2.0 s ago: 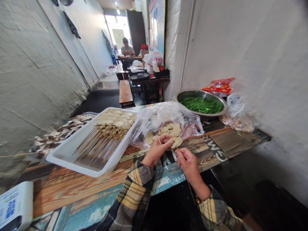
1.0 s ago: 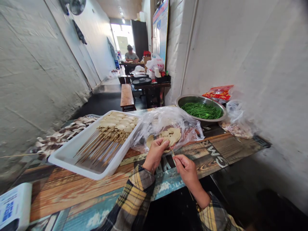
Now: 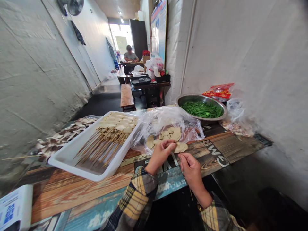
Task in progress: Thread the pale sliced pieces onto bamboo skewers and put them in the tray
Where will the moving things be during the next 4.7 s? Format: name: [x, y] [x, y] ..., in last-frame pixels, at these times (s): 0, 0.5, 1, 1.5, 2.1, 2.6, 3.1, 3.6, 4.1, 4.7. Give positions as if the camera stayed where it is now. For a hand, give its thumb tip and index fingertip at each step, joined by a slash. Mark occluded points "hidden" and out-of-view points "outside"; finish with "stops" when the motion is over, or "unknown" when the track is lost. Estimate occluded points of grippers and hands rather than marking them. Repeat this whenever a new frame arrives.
bamboo skewer: [185, 173] [187, 172] [185, 174] [184, 173] [183, 173] [180, 174] [179, 174] stops
pale oval slice: [181, 148] [181, 146] [179, 147] [178, 149] [176, 150] [169, 157] stops
pale oval slice: [150, 142] [152, 142] [154, 142] stops
left hand: [176, 144]/[176, 143] [161, 141]/[162, 142] [161, 149]/[160, 148] [161, 151]/[160, 150] [157, 142]/[155, 142] stops
right hand: [181, 156]/[178, 159] [182, 153]/[179, 156] [180, 154]/[178, 157] [179, 156]/[177, 157] [178, 158]/[177, 159] [173, 164]/[171, 166] [172, 165]/[170, 166] [171, 165]/[169, 166] stops

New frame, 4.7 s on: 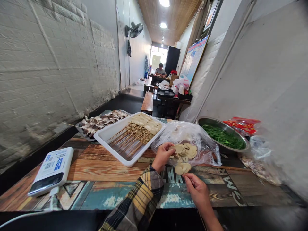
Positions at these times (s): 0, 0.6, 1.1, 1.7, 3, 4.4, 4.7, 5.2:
right hand: [184, 177]/[182, 179] [184, 177]/[182, 179] [186, 176]/[182, 179] [185, 176]/[182, 179] [185, 177]/[181, 178] [187, 175]/[182, 176] [187, 176]/[183, 174] [187, 176]/[182, 173]

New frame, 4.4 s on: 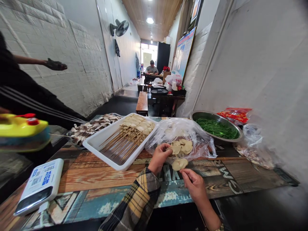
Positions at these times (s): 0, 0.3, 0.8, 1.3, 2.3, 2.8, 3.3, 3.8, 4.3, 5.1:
left hand: [174, 151]/[172, 150] [175, 151]/[172, 149] [173, 149]/[169, 147] [172, 147]/[170, 148] [174, 148]/[172, 149] [174, 148]/[172, 149] [175, 149]/[173, 151] [178, 150]/[177, 148] [179, 153]/[177, 153] [179, 154]/[177, 154]
right hand: [182, 172]/[179, 174] [183, 173]/[179, 172] [183, 173]/[178, 170] [182, 174]/[178, 172] [183, 173]/[179, 171] [183, 172]/[179, 170] [183, 172]/[179, 173] [184, 171]/[181, 172] [182, 171]/[180, 174] [182, 173]/[181, 165]

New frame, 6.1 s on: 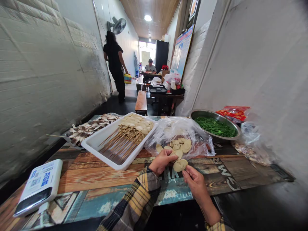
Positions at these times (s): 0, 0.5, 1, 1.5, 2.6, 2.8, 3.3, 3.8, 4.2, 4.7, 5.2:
bamboo skewer: [189, 182] [190, 182] [190, 181] [185, 177] [187, 177] [188, 176] [188, 176] [187, 176] [188, 178] [190, 179] [200, 180]
pale oval slice: [180, 166] [181, 166] [183, 162] [176, 156] [178, 158] [180, 156] [181, 155] [181, 156] [184, 159] [187, 160] [195, 160]
pale oval slice: [178, 154] [178, 155] [180, 153] [173, 147] [176, 149] [177, 148] [176, 149] [176, 150] [179, 152] [182, 154] [191, 153]
left hand: [180, 157]/[178, 159] [181, 158]/[180, 159] [179, 151]/[181, 156] [174, 147]/[176, 148] [177, 148]/[178, 150] [179, 150]/[182, 147] [181, 148]/[182, 147] [181, 149]/[181, 150] [184, 151]/[183, 155] [187, 153]/[187, 156] [162, 143]/[164, 142]
right hand: [182, 171]/[179, 168] [183, 170]/[179, 167] [184, 167]/[181, 163] [181, 169]/[178, 167] [183, 168]/[180, 170] [184, 168]/[181, 169] [183, 168]/[180, 169] [184, 168]/[180, 171] [184, 167]/[182, 170] [187, 167]/[184, 170] [196, 166]/[192, 167]

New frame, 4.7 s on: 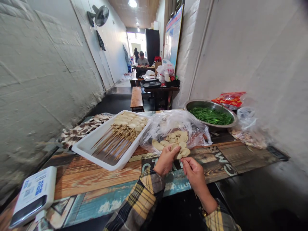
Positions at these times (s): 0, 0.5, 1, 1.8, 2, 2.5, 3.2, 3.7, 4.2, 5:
bamboo skewer: [187, 171] [197, 171] [196, 170] [194, 169] [194, 169] [194, 170] [187, 173] [185, 174] stops
pale oval slice: [183, 153] [191, 152] [190, 152] [189, 152] [189, 152] [188, 152] [181, 157] [178, 157] stops
pale oval slice: [177, 148] [187, 146] [186, 146] [186, 146] [186, 146] [185, 146] [175, 150] [172, 152] stops
pale oval slice: [157, 145] [157, 145] [157, 145] [161, 141] [163, 141] [164, 142] [165, 137] [164, 136] [164, 135] [166, 136]
left hand: [181, 146]/[182, 149] [157, 139]/[159, 137] [164, 141]/[164, 140] [163, 142]/[164, 137] [162, 142]/[164, 139] [162, 139]/[164, 140] [166, 137]/[164, 134] [165, 137]/[162, 135] [164, 137]/[162, 135] [166, 138]/[164, 137]
right hand: [184, 160]/[181, 163] [192, 158]/[189, 160] [191, 158]/[187, 161] [190, 159]/[187, 161] [190, 159]/[187, 161] [190, 159]/[187, 161] [184, 163]/[180, 165] [180, 164]/[177, 167] stops

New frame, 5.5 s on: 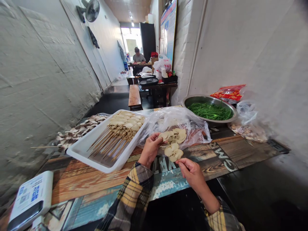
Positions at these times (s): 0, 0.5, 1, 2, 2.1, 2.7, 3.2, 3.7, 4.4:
left hand: [164, 138]/[162, 136] [162, 137]/[161, 137] [159, 135]/[157, 135] [161, 136]/[161, 136] [162, 136]/[161, 136] [161, 136]/[160, 136] [165, 139]/[163, 136] [162, 137]/[161, 135] [162, 138]/[161, 137]

